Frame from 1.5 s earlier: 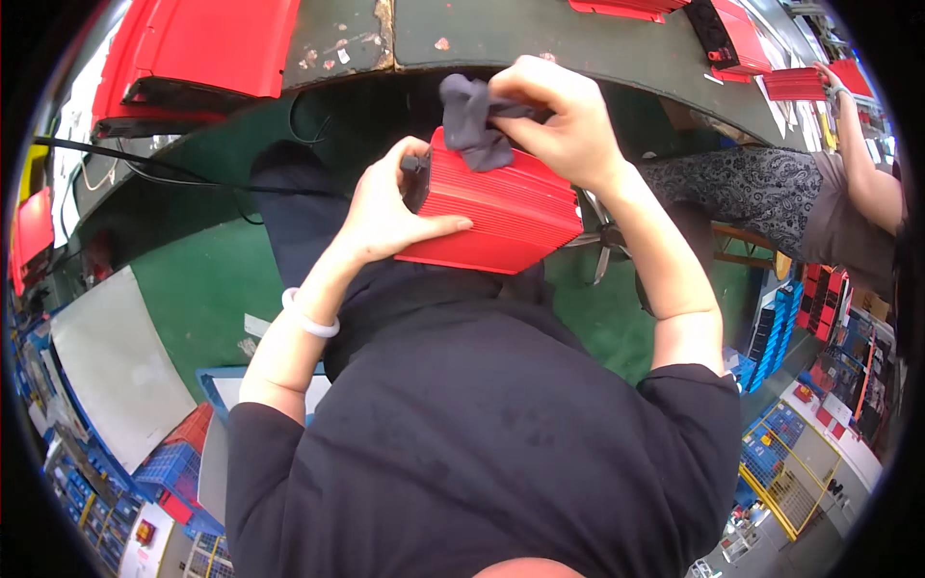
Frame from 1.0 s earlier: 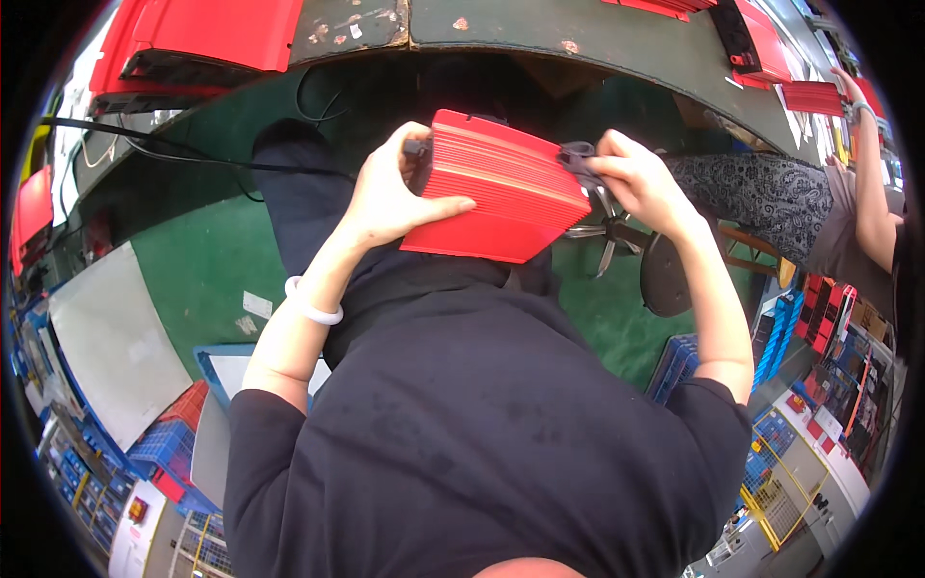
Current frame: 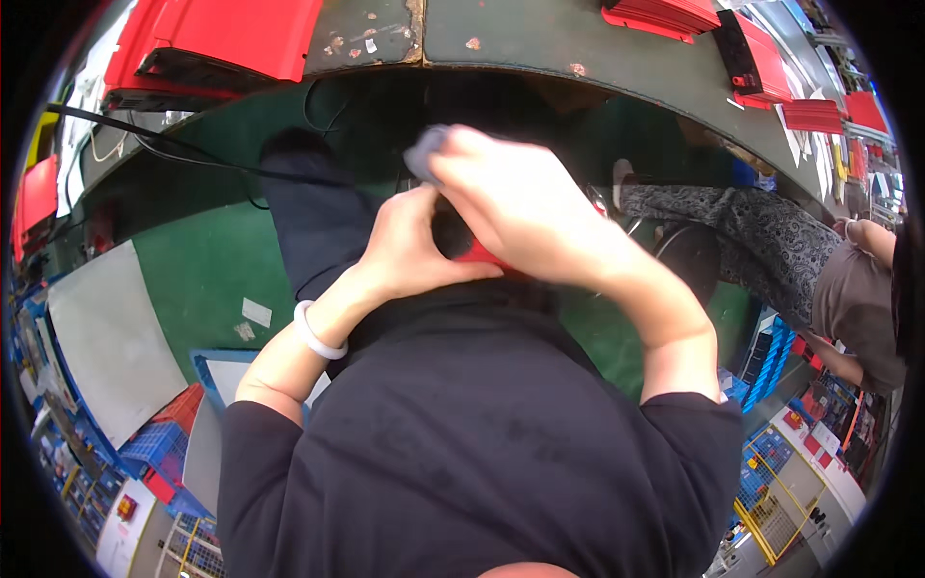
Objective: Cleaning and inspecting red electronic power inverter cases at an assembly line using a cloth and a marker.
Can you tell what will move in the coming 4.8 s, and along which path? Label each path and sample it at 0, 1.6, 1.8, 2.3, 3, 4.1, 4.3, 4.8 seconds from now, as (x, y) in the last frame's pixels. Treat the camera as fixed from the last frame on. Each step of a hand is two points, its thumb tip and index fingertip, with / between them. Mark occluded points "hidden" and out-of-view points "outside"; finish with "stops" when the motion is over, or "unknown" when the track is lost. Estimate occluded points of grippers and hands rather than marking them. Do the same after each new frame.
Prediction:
red power inverter: (477, 249) (503, 217) (505, 210) (495, 216) (497, 219) (481, 207) (392, 215) (226, 275)
dark gray cloth: (425, 152) (581, 191) (598, 170) (586, 185) (619, 145) (554, 83) (527, 29) outside
left hand: (495, 269)/(471, 190) (463, 244)/(444, 174) (463, 241)/(444, 175) (452, 239)/(430, 173) (453, 253)/(432, 179) (443, 251)/(429, 179) (369, 279)/(334, 204) (248, 312)/(209, 298)
right hand: (472, 180)/(467, 165) (592, 194)/(580, 181) (613, 190)/(608, 178) (595, 201)/(569, 179) (634, 180)/(629, 155) (622, 72)/(607, 54) outside outside

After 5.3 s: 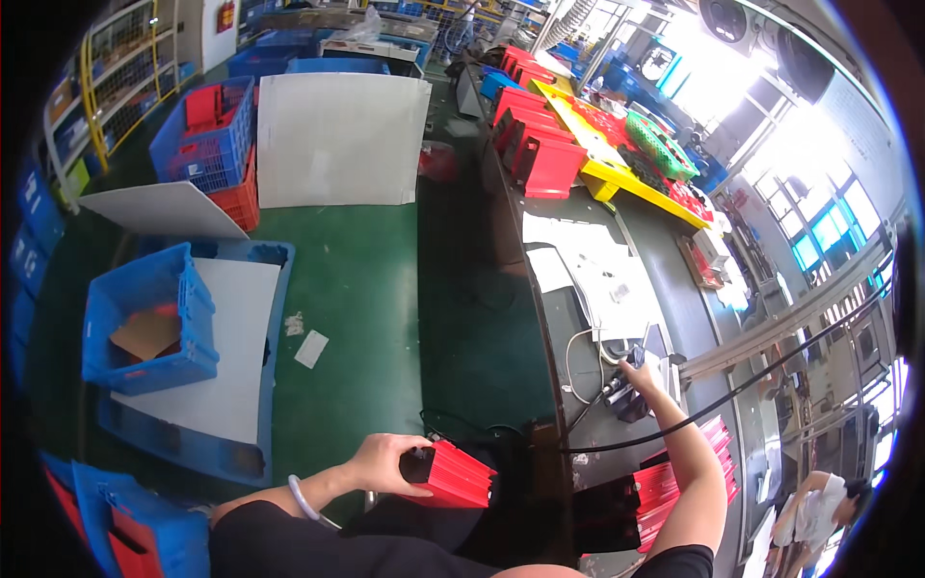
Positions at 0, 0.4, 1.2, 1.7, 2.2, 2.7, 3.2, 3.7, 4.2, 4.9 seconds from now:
red power inverter: (451, 474) (444, 479) (411, 483) (498, 506) (538, 528) (481, 568) (371, 441) (315, 409) (318, 424) (318, 425)
dark gray cloth: (629, 402) (643, 389) (667, 455) (614, 421) (610, 425) (543, 529) (471, 573) hidden hidden hidden
black air blow gun with hose: (636, 357) (673, 347) (712, 450) (659, 377) (618, 374) (573, 506) (512, 542) (423, 493) (400, 500) (412, 486)
left hand: (432, 494)/(434, 451) (428, 495)/(429, 450) (394, 490)/(394, 445) (453, 498)/(525, 445) (519, 524)/(566, 481) (449, 569)/(493, 533) (342, 455)/(350, 413) (296, 430)/(291, 388) (298, 441)/(299, 404) (300, 443)/(298, 402)
right hand: (618, 365)/(636, 368) (657, 352)/(654, 359) (749, 438)/(731, 422) (675, 343)/(617, 330) (636, 357)/(593, 367) (543, 499)/(576, 437) (483, 538)/(485, 524) (410, 504)/(420, 513) (389, 512)/(399, 522) (396, 499)/(402, 512)

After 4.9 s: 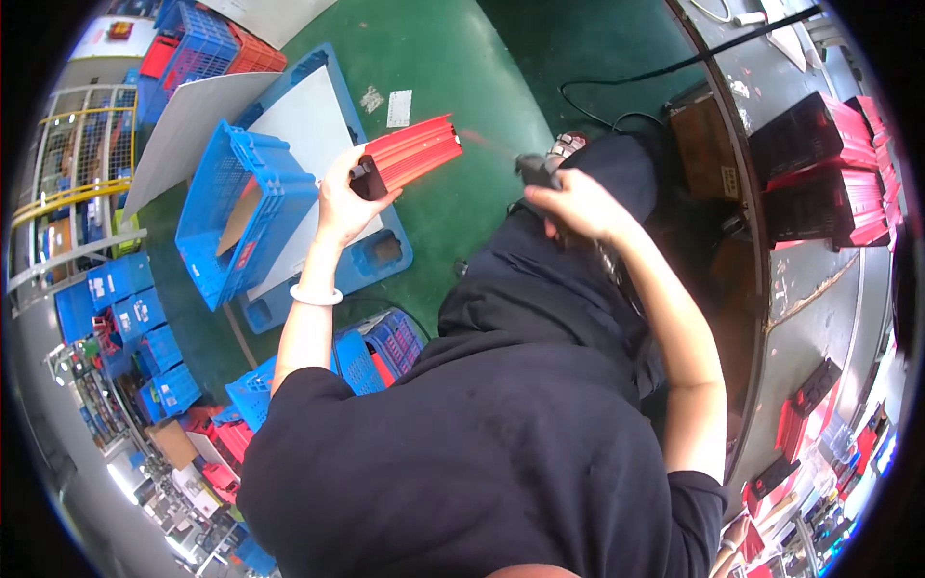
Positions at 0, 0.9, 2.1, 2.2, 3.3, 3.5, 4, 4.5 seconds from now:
red power inverter: (408, 156) (391, 148) (558, 64) (636, 86) (625, 64) (643, 76) (666, 63) (620, 45)
dark gray cloth: hidden hidden (808, 300) (796, 300) (745, 114) (747, 131) (712, 148) (668, 168)
black air blow gun with hose: (536, 172) (539, 198) (842, 315) (824, 302) stops
left hand: (397, 188)/(372, 144) (336, 144)/(360, 146) (431, 18)/(499, 14) (505, 11)/(566, 18) (510, 10)/(557, 17) (536, 16)/(578, 23) (560, 3)/(589, 4) (483, 2)/outside
right hand: (526, 202)/(541, 220) (534, 231)/(555, 222) (857, 322)/(844, 314) (845, 308)/(835, 318) (746, 121)/(751, 112) (742, 134)/(754, 129) (682, 147)/(688, 137) (687, 141)/(716, 130)

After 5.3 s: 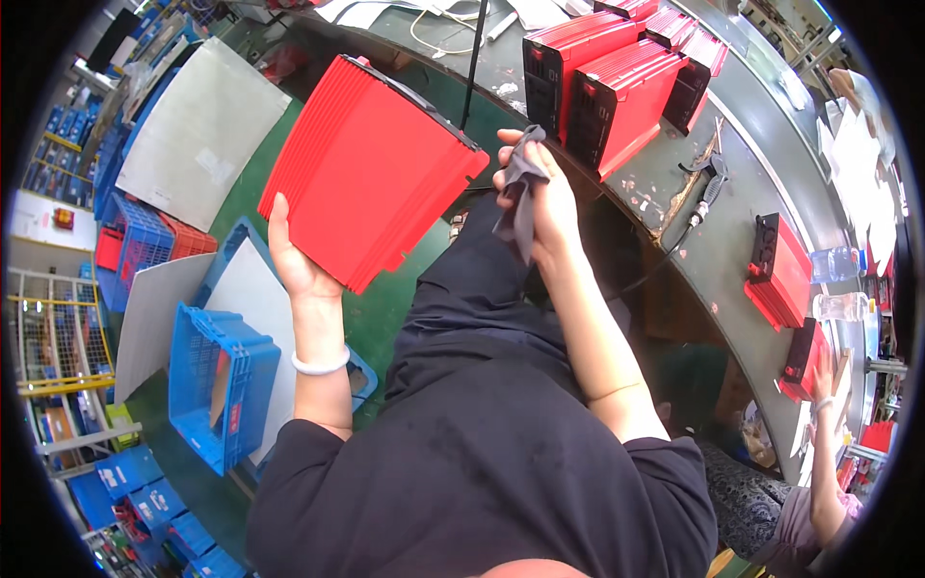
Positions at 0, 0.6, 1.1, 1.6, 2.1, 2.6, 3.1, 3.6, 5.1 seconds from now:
red power inverter: (373, 171) (404, 173) (359, 163) (345, 158) (340, 153) (371, 193) (411, 242) (433, 231) (486, 220)
dark gray cloth: (520, 188) (501, 222) (384, 211) (378, 247) (427, 256) (500, 210) (512, 239) (530, 260) hidden
left hand: (271, 199)/(313, 163) (323, 182)/(343, 162) (310, 179)/(318, 164) (280, 169)/(294, 148) (254, 178)/(290, 151) (295, 206)/(337, 173) (322, 213)/(370, 188) (339, 198)/(380, 180) (379, 266)/(389, 175)
right hand: (527, 138)/(499, 135) (514, 141)/(503, 144) (378, 213)/(369, 198) (397, 250)/(378, 243) (440, 252)/(432, 244) (509, 162)/(494, 158) (507, 199)/(507, 189) (546, 214)/(506, 211) (514, 266)/(550, 210)

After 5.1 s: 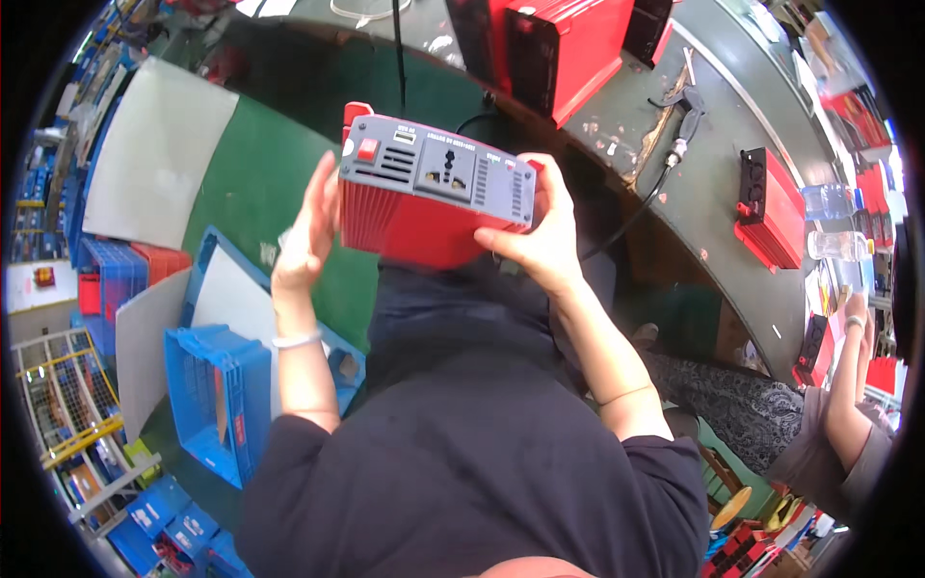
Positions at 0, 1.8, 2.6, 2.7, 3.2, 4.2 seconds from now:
red power inverter: (434, 191) (422, 250) (416, 248) (413, 244) (414, 248) (420, 237)
dark gray cloth: hidden (495, 232) (489, 238) (486, 232) (515, 259) (475, 213)
left hand: (328, 261)/(331, 159) (391, 285)/(376, 217) (385, 282)/(371, 212) (380, 279)/(368, 204) (382, 284)/(366, 214) (393, 263)/(369, 195)
right hand: (471, 237)/(505, 168) (507, 267)/(485, 248) (498, 274)/(482, 258) (496, 262)/(482, 251) (532, 235)/(520, 231) (485, 239)/(493, 224)

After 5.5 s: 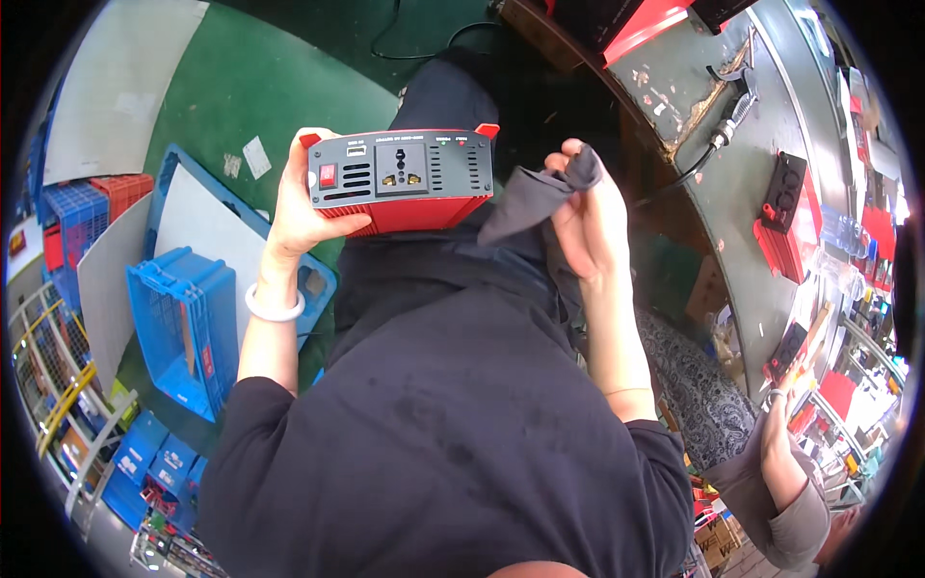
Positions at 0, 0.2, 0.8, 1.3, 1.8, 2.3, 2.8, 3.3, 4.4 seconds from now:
red power inverter: (402, 179) (406, 178) (425, 187) (307, 97) (335, 87) (359, 93) (362, 96) (396, 104) (406, 84)
dark gray cloth: (538, 194) (491, 185) (519, 197) (519, 173) (422, 65) (439, 76) (421, 82) hidden (479, 144)
left hand: (371, 218)/(337, 138) (375, 222)/(345, 143) (387, 231)/(361, 150) (232, 124)/(282, 90) (255, 108)/(321, 72) (272, 104)/(344, 77) (280, 105)/(351, 79) (301, 102)/(369, 77) (301, 80)/(378, 62)
right hand: (578, 160)/(566, 148) (499, 180)/(504, 165) (517, 191)/(539, 187) (539, 148)/(528, 139) (431, 75)/(444, 56) (445, 82)/(453, 69) (437, 98)/(431, 79) (429, 133)/(423, 120) (477, 98)/(454, 90)

